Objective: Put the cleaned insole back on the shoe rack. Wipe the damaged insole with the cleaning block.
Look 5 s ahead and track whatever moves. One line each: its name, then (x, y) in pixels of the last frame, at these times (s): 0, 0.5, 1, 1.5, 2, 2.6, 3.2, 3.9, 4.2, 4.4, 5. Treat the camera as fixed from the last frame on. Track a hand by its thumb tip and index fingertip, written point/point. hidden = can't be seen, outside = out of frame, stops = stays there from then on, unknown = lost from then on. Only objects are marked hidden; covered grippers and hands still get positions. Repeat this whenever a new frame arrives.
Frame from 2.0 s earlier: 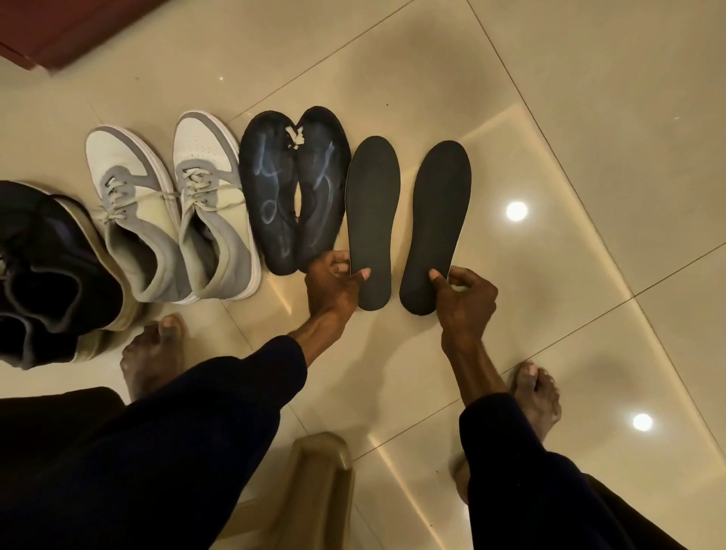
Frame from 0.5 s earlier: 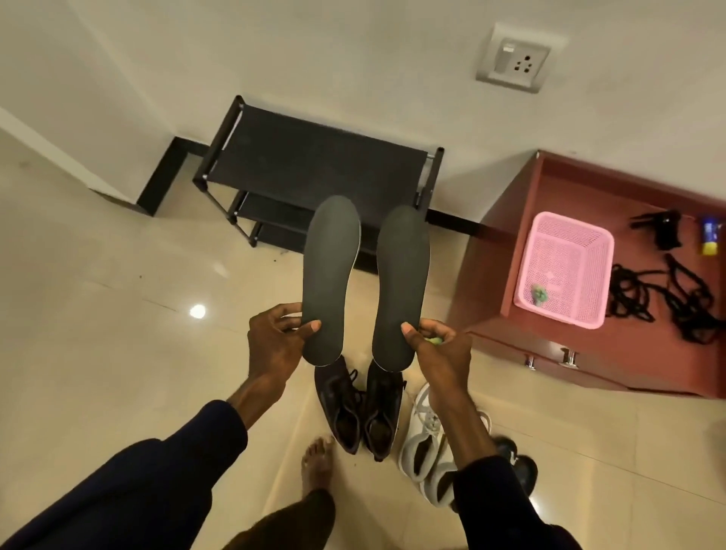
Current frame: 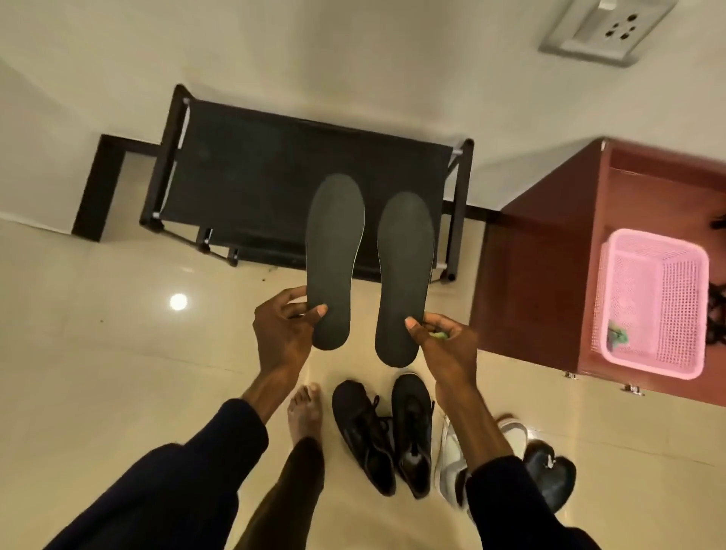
dark grey insole with white edge: (334, 260) (346, 217) (346, 215) (346, 210) (354, 216) stops
dark grey insole with white edge: (404, 278) (403, 229) (405, 226) stops
torn black insole: (558, 484) (558, 484) (558, 484) (558, 484) (558, 484) (558, 484) (558, 484) (553, 501) (561, 503) (591, 543) outside
small green cleaning block: (439, 335) (435, 321) (431, 307) (427, 294) (492, 400) (570, 548) outside outside outside outside outside
left hand: (324, 305)/(308, 287) (332, 250)/(317, 235) (336, 249)/(315, 232) (329, 271)/(317, 274) (415, 387)/(407, 392) (517, 524)/(512, 520) outside (531, 533)/(524, 503) (542, 532)/(542, 509) outside/(577, 542) outside
right hand: (406, 318)/(415, 311) (403, 256)/(416, 254) (408, 256)/(422, 263) (415, 290)/(409, 279) (494, 411)/(490, 398) outside/(567, 540) outside outside outside outside outside

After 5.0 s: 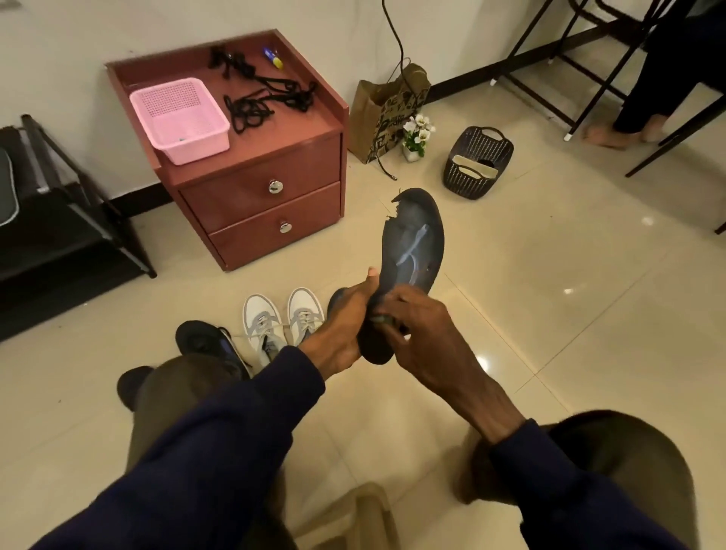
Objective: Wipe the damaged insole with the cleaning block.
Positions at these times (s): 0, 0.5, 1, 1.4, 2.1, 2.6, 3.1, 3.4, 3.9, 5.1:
torn black insole: (404, 272) (355, 316) (335, 325) (328, 331) (333, 320) (344, 323) (352, 326) stops
small green cleaning block: (383, 321) (340, 386) (347, 341) (344, 343) (342, 348) (358, 340) (339, 368) (370, 341) (332, 381) (336, 392)
left hand: (373, 275)/(396, 292) (326, 334)/(347, 334) (310, 332)/(329, 331) (304, 337)/(323, 335) (309, 334)/(333, 334) (325, 337)/(345, 340) (333, 337)/(352, 344) (330, 340)/(351, 349) (323, 341)/(341, 347) (326, 341)/(343, 350)
right hand: (383, 326)/(376, 319) (339, 390)/(337, 390) (346, 352)/(345, 343) (342, 354)/(342, 346) (345, 359)/(342, 353) (351, 351)/(352, 344) (342, 370)/(337, 366) (363, 350)/(360, 341) (333, 383)/(328, 381) (330, 397)/(329, 390)

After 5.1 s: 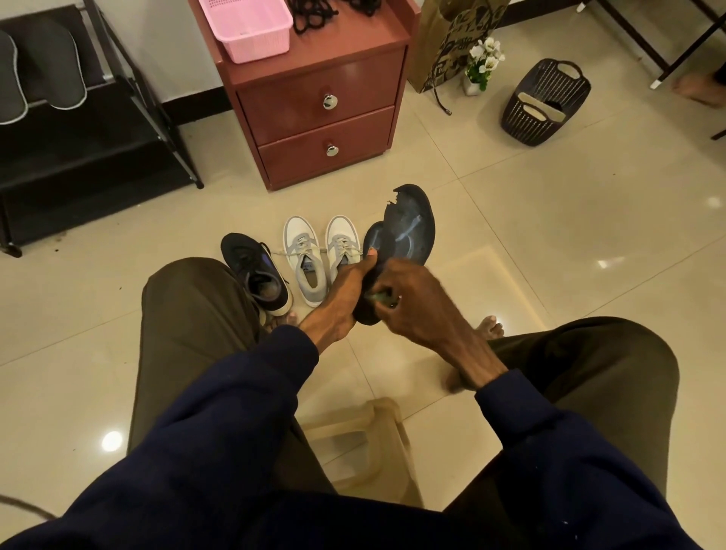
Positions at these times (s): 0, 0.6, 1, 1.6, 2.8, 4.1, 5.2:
small green cleaning block: (382, 298) (405, 267) (411, 260) (386, 292) (369, 299) (382, 291) (382, 286)
left hand: (377, 252)/(390, 265) (380, 255)/(397, 261) (386, 265)/(407, 269) (378, 261)/(394, 264) (376, 255)/(391, 261) (383, 266)/(397, 271) (384, 266)/(398, 273)
right hand: (376, 301)/(376, 295) (401, 269)/(407, 263) (406, 261)/(410, 255) (380, 299)/(380, 291) (369, 305)/(366, 296) (381, 289)/(385, 282) (378, 292)/(380, 283)

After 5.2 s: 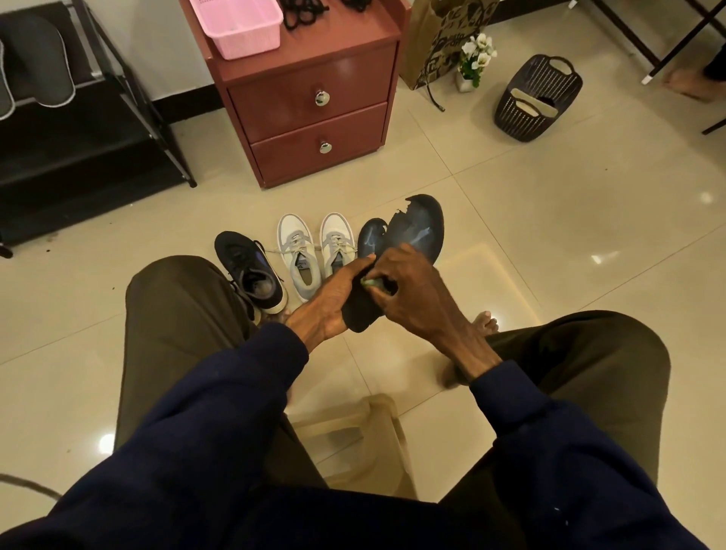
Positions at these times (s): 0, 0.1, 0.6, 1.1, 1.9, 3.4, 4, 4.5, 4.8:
torn black insole: (399, 249) (396, 247) (389, 265) (385, 256) (380, 265) (379, 273) stops
small green cleaning block: (374, 281) (384, 272) (413, 255) (397, 268) (383, 281) (394, 272) (392, 278) (383, 294) (385, 288)
left hand: (375, 261)/(390, 268) (376, 261)/(391, 266) (378, 260)/(392, 268) (372, 255)/(389, 261) stops
right hand: (370, 287)/(372, 278) (388, 270)/(393, 263) (410, 257)/(416, 249) (390, 276)/(395, 269) (387, 276)/(393, 269) (388, 276)/(394, 270) (386, 285)/(392, 279) (382, 291)/(388, 287) (379, 292)/(383, 287)

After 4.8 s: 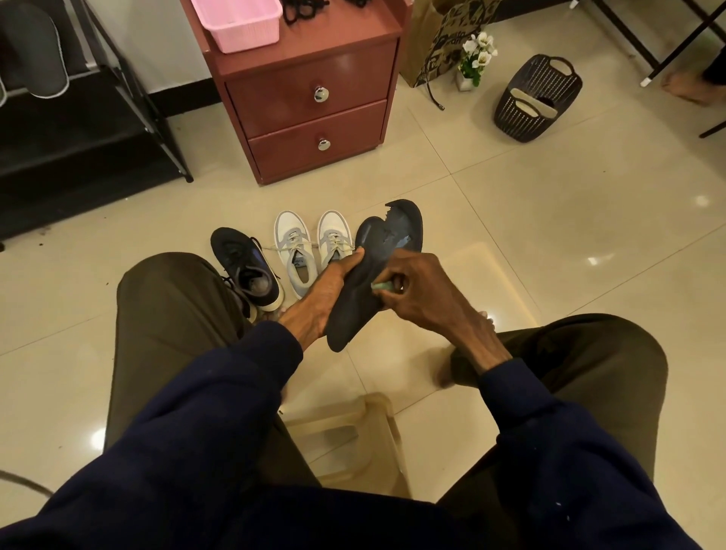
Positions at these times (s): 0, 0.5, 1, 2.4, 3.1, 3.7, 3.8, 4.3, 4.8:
torn black insole: (372, 273) (376, 279) (377, 287) (376, 283) (376, 283) (373, 277) (375, 279) (368, 283) (365, 296)
small green cleaning block: (382, 287) (400, 259) (407, 256) (412, 261) (413, 258) (384, 282) (416, 260) (389, 274) (383, 272)
left hand: (367, 252)/(380, 260) (374, 257)/(392, 271) (380, 262)/(397, 279) (371, 254)/(391, 274) (370, 254)/(389, 272) (366, 251)/(383, 264) (366, 252)/(387, 267) (361, 250)/(383, 261) (363, 252)/(390, 264)
right hand: (377, 291)/(380, 286) (400, 258)/(406, 253) (400, 257)/(404, 255) (403, 264)/(410, 261) (401, 261)/(408, 258) (385, 277)/(391, 273) (409, 260)/(416, 255) (381, 282)/(383, 273) (377, 275)/(383, 267)

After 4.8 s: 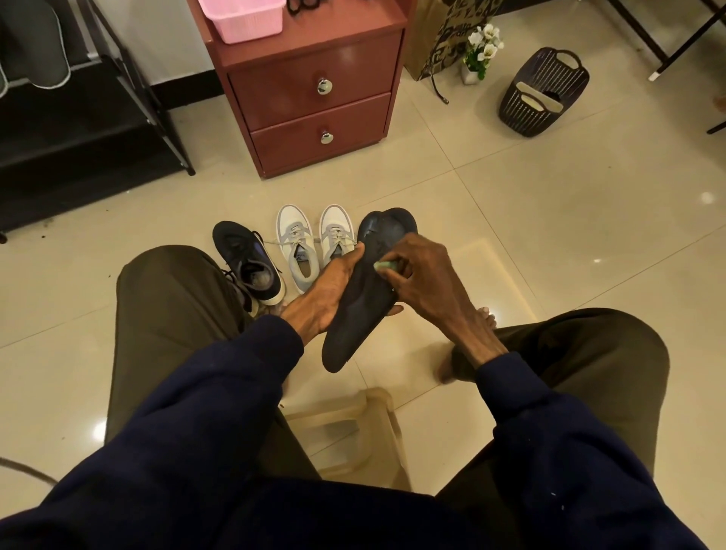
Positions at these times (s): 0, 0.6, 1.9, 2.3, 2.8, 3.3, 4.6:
small green cleaning block: (386, 266) (398, 258) (396, 255) (405, 252) (397, 261) (392, 265) (409, 251)
right hand: (379, 270)/(386, 262) (391, 261)/(397, 255) (394, 253)/(402, 250) (394, 253)/(403, 251) (388, 262)/(395, 260) (386, 268)/(391, 263) (399, 251)/(408, 247)

